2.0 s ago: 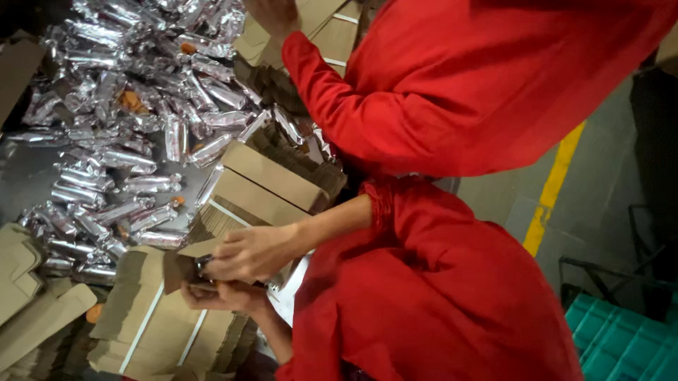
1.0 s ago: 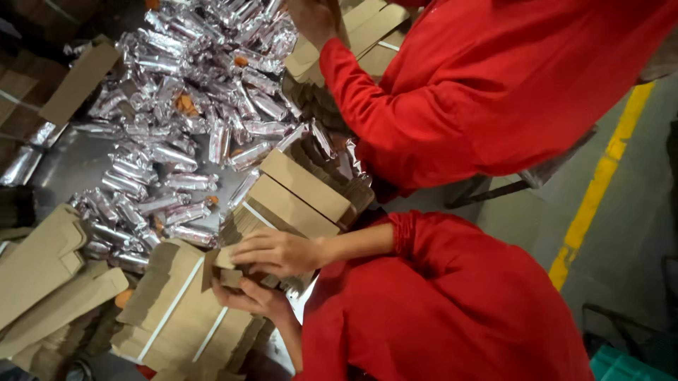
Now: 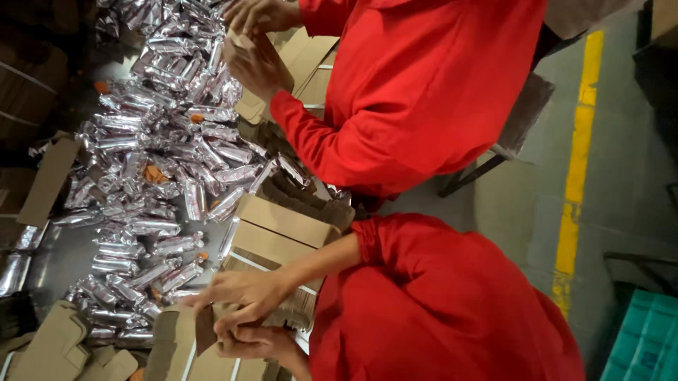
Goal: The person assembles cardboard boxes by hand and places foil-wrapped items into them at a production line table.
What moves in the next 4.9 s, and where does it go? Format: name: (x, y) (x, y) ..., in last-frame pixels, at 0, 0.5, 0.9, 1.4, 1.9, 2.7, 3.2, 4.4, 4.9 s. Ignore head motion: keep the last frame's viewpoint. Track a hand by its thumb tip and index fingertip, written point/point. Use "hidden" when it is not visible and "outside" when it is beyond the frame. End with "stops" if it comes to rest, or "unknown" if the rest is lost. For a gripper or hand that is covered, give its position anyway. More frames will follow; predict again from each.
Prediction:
filled narrow cardboard box: (217, 326) (229, 336) (238, 349) (237, 348) (233, 352) (251, 318) (265, 276) (261, 286) (260, 293)
filled narrow cardboard box: (284, 220) (284, 220) (284, 220) (284, 220) (284, 220) (284, 220) (256, 241) (258, 234) (263, 221)
left hand: (241, 344)/(229, 341) (238, 340)/(236, 333) (241, 344)/(245, 344) (243, 346)/(237, 348) (245, 344)/(237, 350) (199, 333)/(195, 334) (214, 265)/(205, 269) (256, 269)/(219, 299) (257, 278)/(218, 305)
right hand: (222, 327)/(189, 306) (243, 340)/(228, 342) (245, 336)/(236, 335) (245, 330)/(242, 342) (249, 339)/(241, 346) (265, 197)/(257, 186) (287, 227)/(273, 205) (279, 245)/(263, 207) (285, 274)/(260, 254)

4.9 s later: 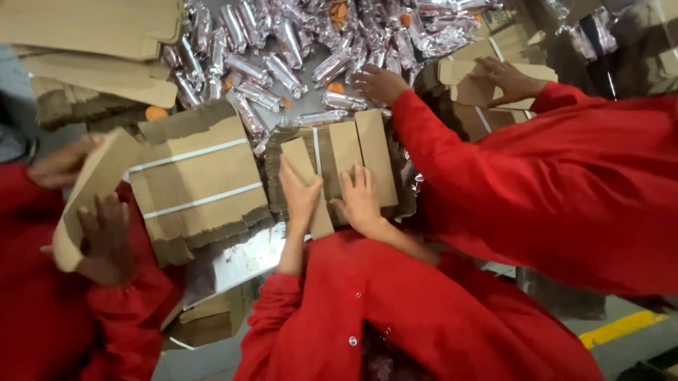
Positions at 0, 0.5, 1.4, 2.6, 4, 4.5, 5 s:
filled narrow cardboard box: (307, 185) (304, 186) (311, 189) (318, 186) (338, 229) stops
filled narrow cardboard box: (349, 167) (350, 162) (342, 171) (335, 179) (379, 170) stops
filled narrow cardboard box: (376, 158) (376, 158) (376, 158) (359, 173) (398, 170) stops
stack of flat cardboard blanks: (90, 23) (90, 23) (90, 23) (90, 23) (43, 55) (104, 62) (300, 131)
left hand: (319, 176)/(280, 154) (320, 178)/(282, 157) (323, 171)/(295, 149) (322, 185)/(295, 162) (217, 226)/(212, 218) (239, 232)/(230, 222) (223, 193)/(277, 174)
right hand: (334, 199)/(344, 169) (341, 183)/(347, 148) (345, 182)/(348, 162) (359, 179)/(370, 162) (128, 62)/(139, 67) (174, 54)/(180, 51) (397, 88)/(398, 79)

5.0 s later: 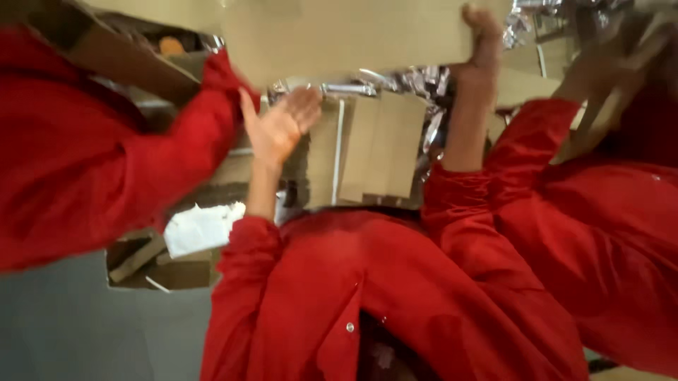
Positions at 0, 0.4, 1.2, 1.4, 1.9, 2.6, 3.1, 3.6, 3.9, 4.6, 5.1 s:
stack of flat cardboard blanks: (355, 32) (329, 151) (310, 122) (334, 138) (331, 135) (324, 128) stops
folding brown cardboard carton: hidden hidden (294, 114) (320, 96) (320, 162) (399, 244) (364, 171) (366, 142) (396, 178) (403, 194) (400, 184)
left hand: (239, 96)/(303, 91) (282, 219)/(289, 187) (265, 173)/(260, 171) (277, 179)/(276, 179) (295, 153)/(307, 122) (327, 227)/(343, 160) (328, 155)/(306, 85) (359, 143)/(274, 88) (372, 166)/(319, 98) (381, 180)/(356, 123) (393, 183)/(357, 123)
right hand: (465, 18)/(466, 9) (358, 106)/(346, 93) (327, 98)/(358, 55) (324, 94)/(332, 73) (326, 145)/(361, 94) (346, 210)/(330, 189) (323, 188)/(339, 117) (333, 180)/(354, 124) (377, 142)/(369, 99) (393, 127)/(383, 119) (390, 133)/(381, 83)

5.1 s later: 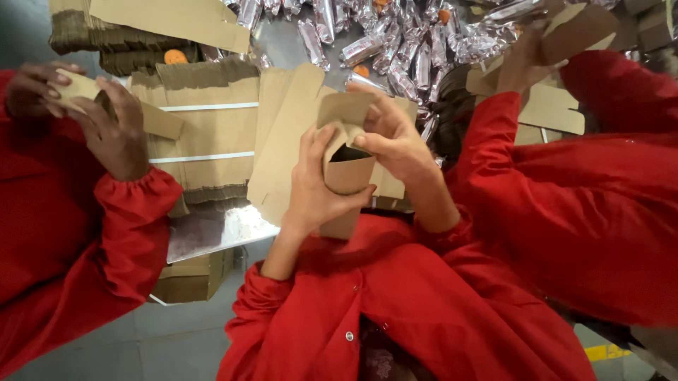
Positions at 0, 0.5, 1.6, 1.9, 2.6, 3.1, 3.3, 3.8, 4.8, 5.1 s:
stack of flat cardboard blanks: (283, 132) (283, 132) (283, 132) (283, 132) (299, 131) (278, 160) stops
folding brown cardboard carton: (345, 169) (342, 181) (342, 182) (351, 169) (418, 76) outside outside stops
folding brown cardboard carton: hidden hidden hidden hidden (294, 128) (304, 135) (298, 135) (328, 180) (315, 87) (326, 115)
left hand: (368, 186)/(327, 128) (366, 190)/(330, 125) (365, 190)/(324, 123) (366, 171)/(320, 108) (310, 171)/(258, 146) (317, 184)/(272, 171) (304, 186)/(276, 182) (330, 222)/(311, 153) (346, 147)/(267, 88) (342, 142)/(265, 82)
right hand: (360, 137)/(351, 91) (359, 147)/(343, 132) (352, 165)/(345, 151) (356, 153)/(366, 128) (387, 93)/(403, 68) (307, 120)/(310, 86) (311, 136)/(309, 81) (336, 189)/(342, 173) (329, 166)/(345, 111) (341, 155)/(359, 88)

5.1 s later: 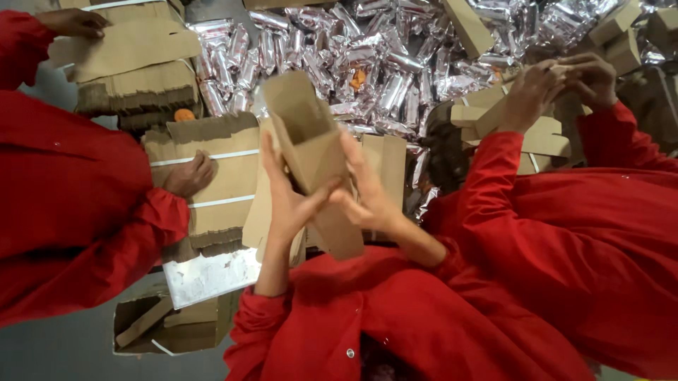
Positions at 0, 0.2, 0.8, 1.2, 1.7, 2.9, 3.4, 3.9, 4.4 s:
stack of flat cardboard blanks: (261, 206) (261, 206) (261, 206) (261, 206) (261, 206) (261, 206) (252, 181) (253, 184) (278, 156)
folding brown cardboard carton: (315, 159) (324, 169) (309, 184) (320, 165) (307, 165) (378, 113) (389, 111) stops
folding brown cardboard carton: hidden hidden hidden hidden hidden hidden hidden (262, 178) (351, 172)
left hand: (333, 181)/(262, 132) (342, 197)/(288, 140) (349, 198)/(319, 144) (363, 193)/(309, 151) (351, 190)/(303, 150) (309, 192)/(267, 164) (288, 219)/(232, 185) (277, 212)/(224, 181) (337, 212)/(327, 187)
right hand: (331, 193)/(343, 135) (343, 156)/(334, 125) (337, 165)/(329, 155) (349, 158)/(341, 148) (335, 177)/(328, 160) (397, 154)/(422, 127) (367, 187)/(386, 162) (354, 194)/(371, 161) (386, 155)/(409, 128)

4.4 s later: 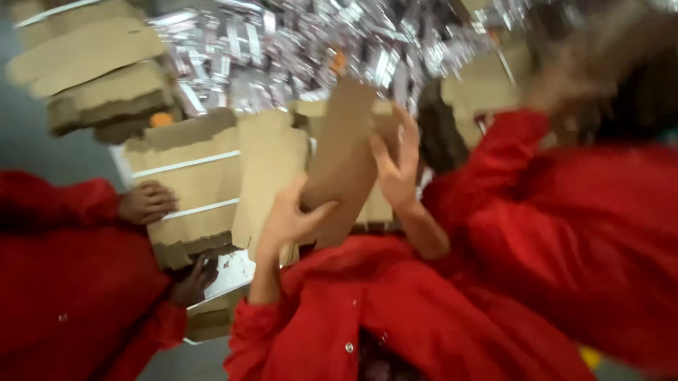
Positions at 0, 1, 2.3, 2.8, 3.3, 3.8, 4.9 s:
stack of flat cardboard blanks: (267, 175) (267, 175) (267, 175) (267, 175) (267, 175) (267, 175) (286, 162)
folding brown cardboard carton: (342, 164) (327, 210) (292, 149) (314, 171) (319, 192) (319, 196) (411, 37)
left hand: (334, 207)/(322, 182) (322, 254)/(328, 181) (332, 174)/(248, 126) (343, 186)/(299, 150) (347, 193)/(300, 148) (346, 189)/(284, 140) (287, 180)/(254, 173)
right hand: (376, 141)/(395, 111) (353, 235)/(339, 211) (340, 164)/(312, 131) (362, 134)/(341, 109) (322, 148)/(312, 131) (328, 167)/(308, 155) (358, 115)/(381, 81)

